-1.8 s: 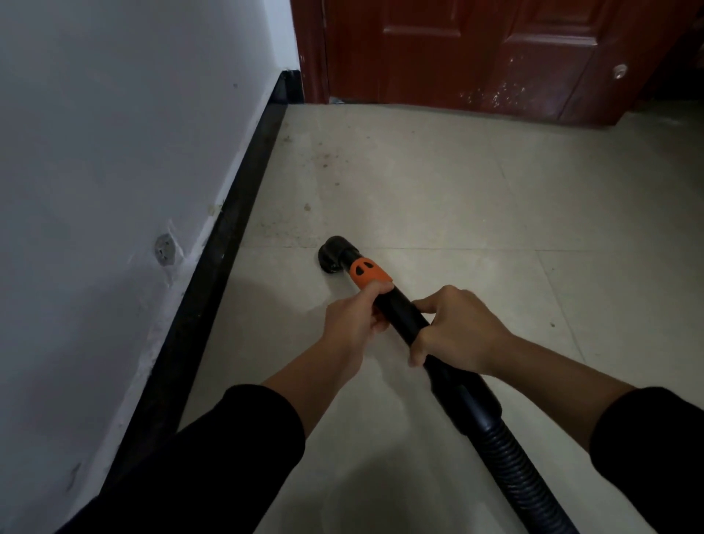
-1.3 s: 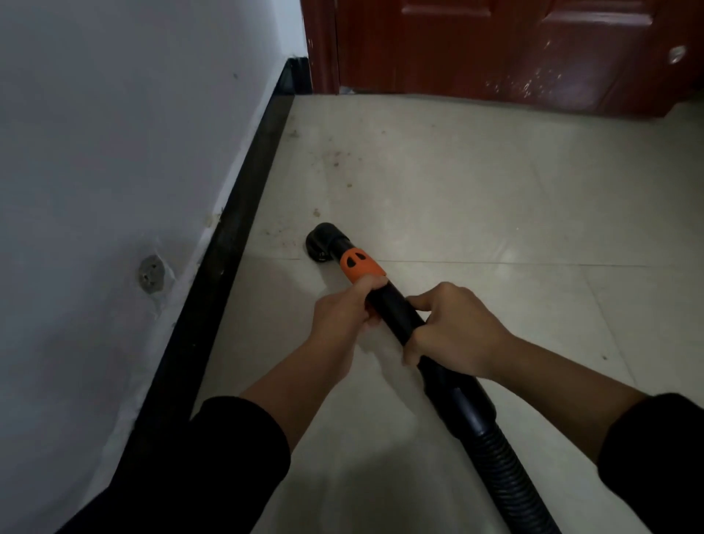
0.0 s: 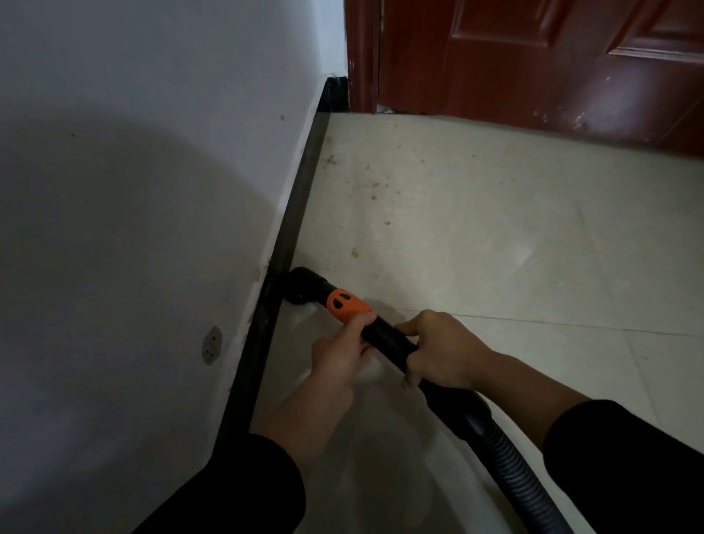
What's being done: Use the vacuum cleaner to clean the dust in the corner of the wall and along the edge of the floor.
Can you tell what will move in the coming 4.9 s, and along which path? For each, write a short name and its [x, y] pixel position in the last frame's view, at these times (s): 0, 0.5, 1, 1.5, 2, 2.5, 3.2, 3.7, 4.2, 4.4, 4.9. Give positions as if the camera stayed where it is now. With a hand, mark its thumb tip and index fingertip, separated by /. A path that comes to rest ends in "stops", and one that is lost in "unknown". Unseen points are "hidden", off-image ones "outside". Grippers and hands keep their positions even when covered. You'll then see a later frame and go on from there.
black and orange vacuum wand with hose: [391, 342] [377, 318] [396, 318] [420, 330] [462, 337] [501, 360] [503, 364] [492, 322] [493, 277] [484, 266] [476, 254]
left hand: [374, 316]/[372, 323] [362, 293]/[365, 296] [380, 293]/[382, 296] [407, 302]/[409, 305] [449, 306]/[453, 310] [484, 329]/[483, 334] [487, 330]/[482, 335] [481, 294]/[480, 300] [485, 253]/[482, 262] [476, 241]/[471, 252] [464, 231]/[461, 241]
right hand: [407, 378]/[385, 348] [391, 350]/[382, 327] [411, 350]/[401, 327] [433, 360]/[425, 337] [473, 374]/[467, 349] [516, 409]/[492, 361] [522, 410]/[503, 372] [504, 360]/[492, 334] [504, 302]/[496, 288] [497, 294]/[482, 272] [483, 285]/[469, 260]

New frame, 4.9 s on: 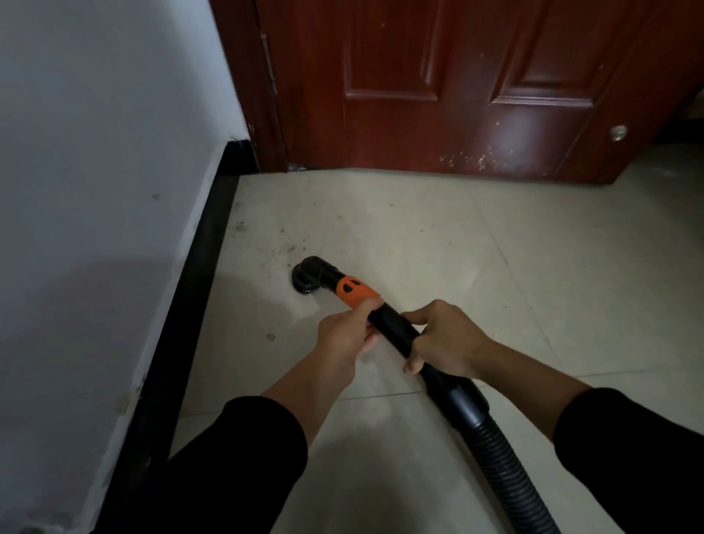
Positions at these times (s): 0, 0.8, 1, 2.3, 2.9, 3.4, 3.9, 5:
black and orange vacuum wand with hose: [397, 328] [393, 359] [389, 364] [311, 364] [306, 354] [323, 335] [351, 337] [364, 360]
left hand: [381, 302]/[379, 314] [372, 332]/[373, 341] [367, 336]/[368, 343] [290, 338]/[291, 343] [287, 329]/[290, 331] [306, 312]/[312, 314] [333, 312]/[340, 314] [340, 337]/[342, 342]
right hand: [409, 370]/[391, 336] [409, 405]/[382, 356] [409, 409]/[379, 363] [326, 404]/[307, 371] [322, 384]/[302, 360] [334, 358]/[323, 336] [367, 368]/[351, 343] [386, 406]/[357, 356]

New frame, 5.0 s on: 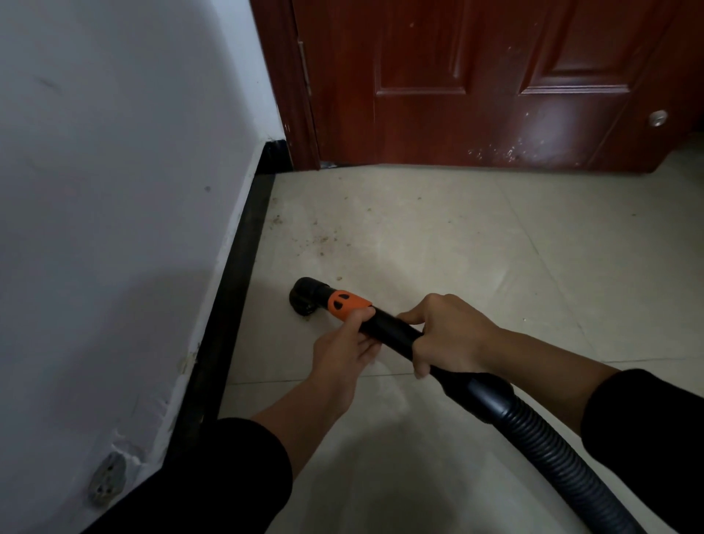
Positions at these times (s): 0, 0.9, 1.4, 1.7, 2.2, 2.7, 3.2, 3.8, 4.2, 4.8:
black and orange vacuum wand with hose: [395, 333] [423, 324] [398, 289] [395, 284] [416, 271] [408, 255] [422, 253] [423, 234] [427, 234] [438, 256]
left hand: [372, 312]/[374, 317] [403, 303]/[403, 309] [382, 272]/[382, 283] [384, 262]/[381, 275] [406, 250]/[402, 259] [399, 234]/[395, 243] [414, 232]/[410, 242] [420, 214]/[412, 224] [420, 214]/[416, 223] [426, 238]/[422, 246]
right hand: [415, 372]/[388, 330] [447, 359]/[416, 325] [409, 317]/[396, 298] [409, 305]/[398, 291] [426, 298]/[416, 278] [414, 283]/[403, 258] [426, 280]/[417, 262] [425, 259]/[422, 245] [431, 259]/[424, 237] [449, 286]/[432, 260]

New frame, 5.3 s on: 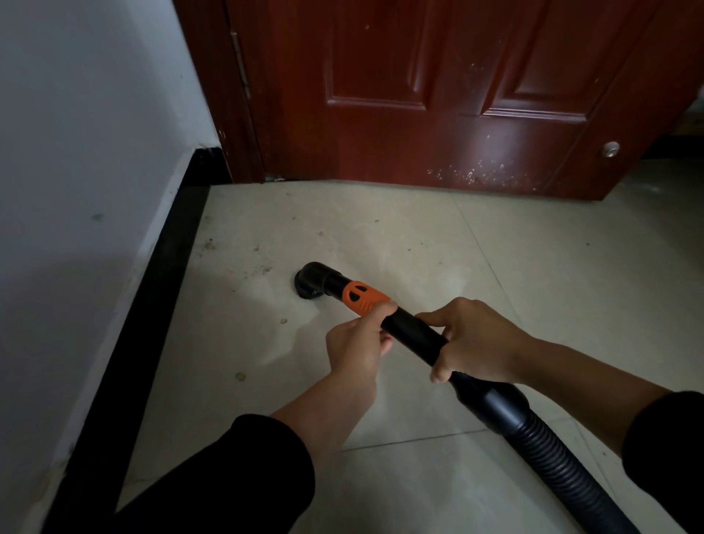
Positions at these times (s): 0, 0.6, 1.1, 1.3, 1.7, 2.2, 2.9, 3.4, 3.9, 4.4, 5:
black and orange vacuum wand with hose: [416, 335] [406, 334] [356, 308] [348, 306] [339, 310] [322, 318] [292, 310] [271, 304] [252, 297] [247, 282] [260, 287]
left hand: [393, 308]/[390, 318] [389, 305]/[383, 315] [345, 279]/[340, 287] [335, 278]/[332, 285] [325, 283]/[322, 290] [304, 291]/[301, 298] [277, 284]/[275, 292] [256, 279]/[255, 286] [239, 275]/[244, 278] [236, 262]/[242, 264] [249, 265]/[252, 267]
right hand: [432, 377]/[403, 328] [410, 367]/[406, 341] [352, 331]/[353, 312] [345, 330]/[347, 314] [337, 336]/[341, 321] [321, 346]/[322, 328] [294, 334]/[294, 318] [270, 323]/[273, 312] [259, 316]/[252, 290] [250, 297]/[245, 260] [264, 303]/[255, 273]

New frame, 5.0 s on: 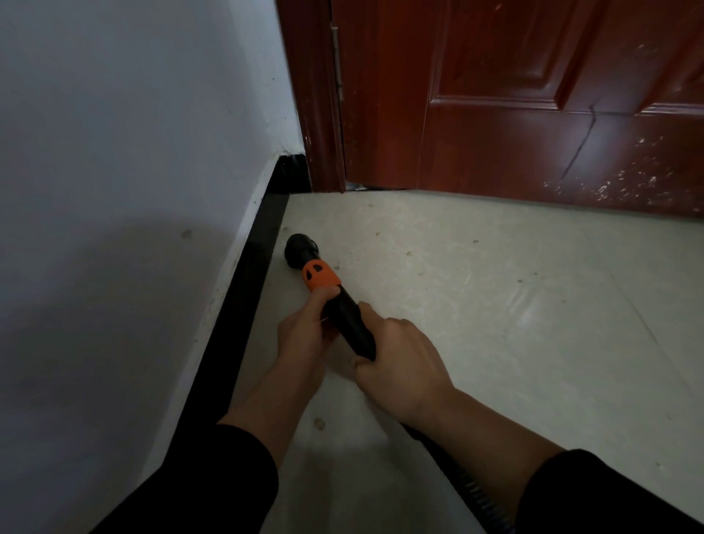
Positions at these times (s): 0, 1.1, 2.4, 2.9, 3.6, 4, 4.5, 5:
black and orange vacuum wand with hose: [351, 323] [421, 330] [474, 358] [475, 416] [518, 355] [473, 289] [456, 248] [425, 229]
left hand: [337, 294]/[339, 295] [406, 298]/[405, 305] [453, 319]/[450, 326] [442, 369]/[438, 376] [492, 318]/[490, 328] [459, 256]/[454, 271] [450, 221]/[443, 236] [416, 205]/[413, 218]
right hand: [358, 347]/[348, 308] [421, 357]/[416, 321] [486, 398]/[479, 370] [493, 470]/[464, 419] [538, 393]/[510, 346] [485, 321]/[476, 288] [464, 271]/[457, 249] [431, 247]/[423, 229]

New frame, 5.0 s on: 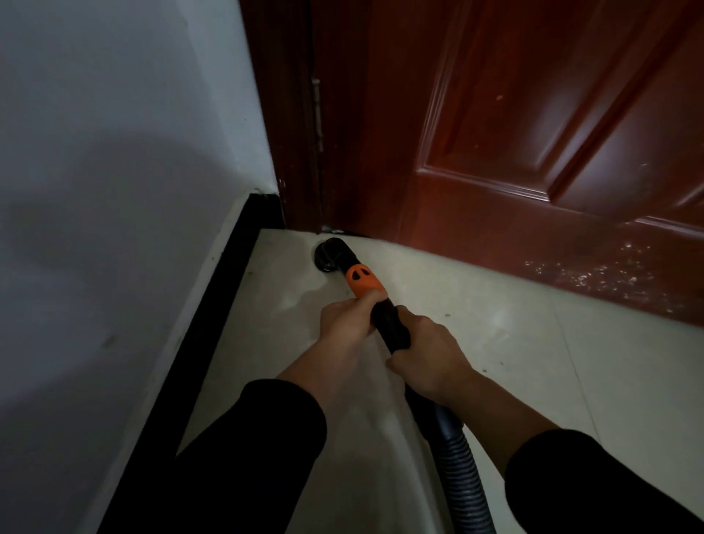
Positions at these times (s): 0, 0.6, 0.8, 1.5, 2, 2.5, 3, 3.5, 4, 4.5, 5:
black and orange vacuum wand with hose: [391, 326] [343, 296] [334, 291] [326, 308] [330, 329] [338, 361] [343, 394] [388, 379] [432, 359] [464, 358] [515, 386]
left hand: [385, 295]/[380, 306] [337, 270]/[334, 280] [326, 267]/[326, 274] [314, 281]/[313, 289] [315, 301]/[318, 312] [318, 331]/[321, 345] [319, 368]/[321, 377] [362, 350]/[365, 359] [406, 329]/[406, 337] [441, 326]/[439, 334] [488, 352]/[486, 363]
right hand: [393, 353]/[387, 327] [348, 318]/[338, 294] [337, 311]/[329, 288] [328, 329]/[314, 308] [335, 357]/[324, 332] [342, 400]/[315, 357] [356, 436]/[312, 379] [399, 420]/[360, 355] [440, 399]/[406, 333] [473, 396]/[442, 334] [526, 424]/[495, 359]

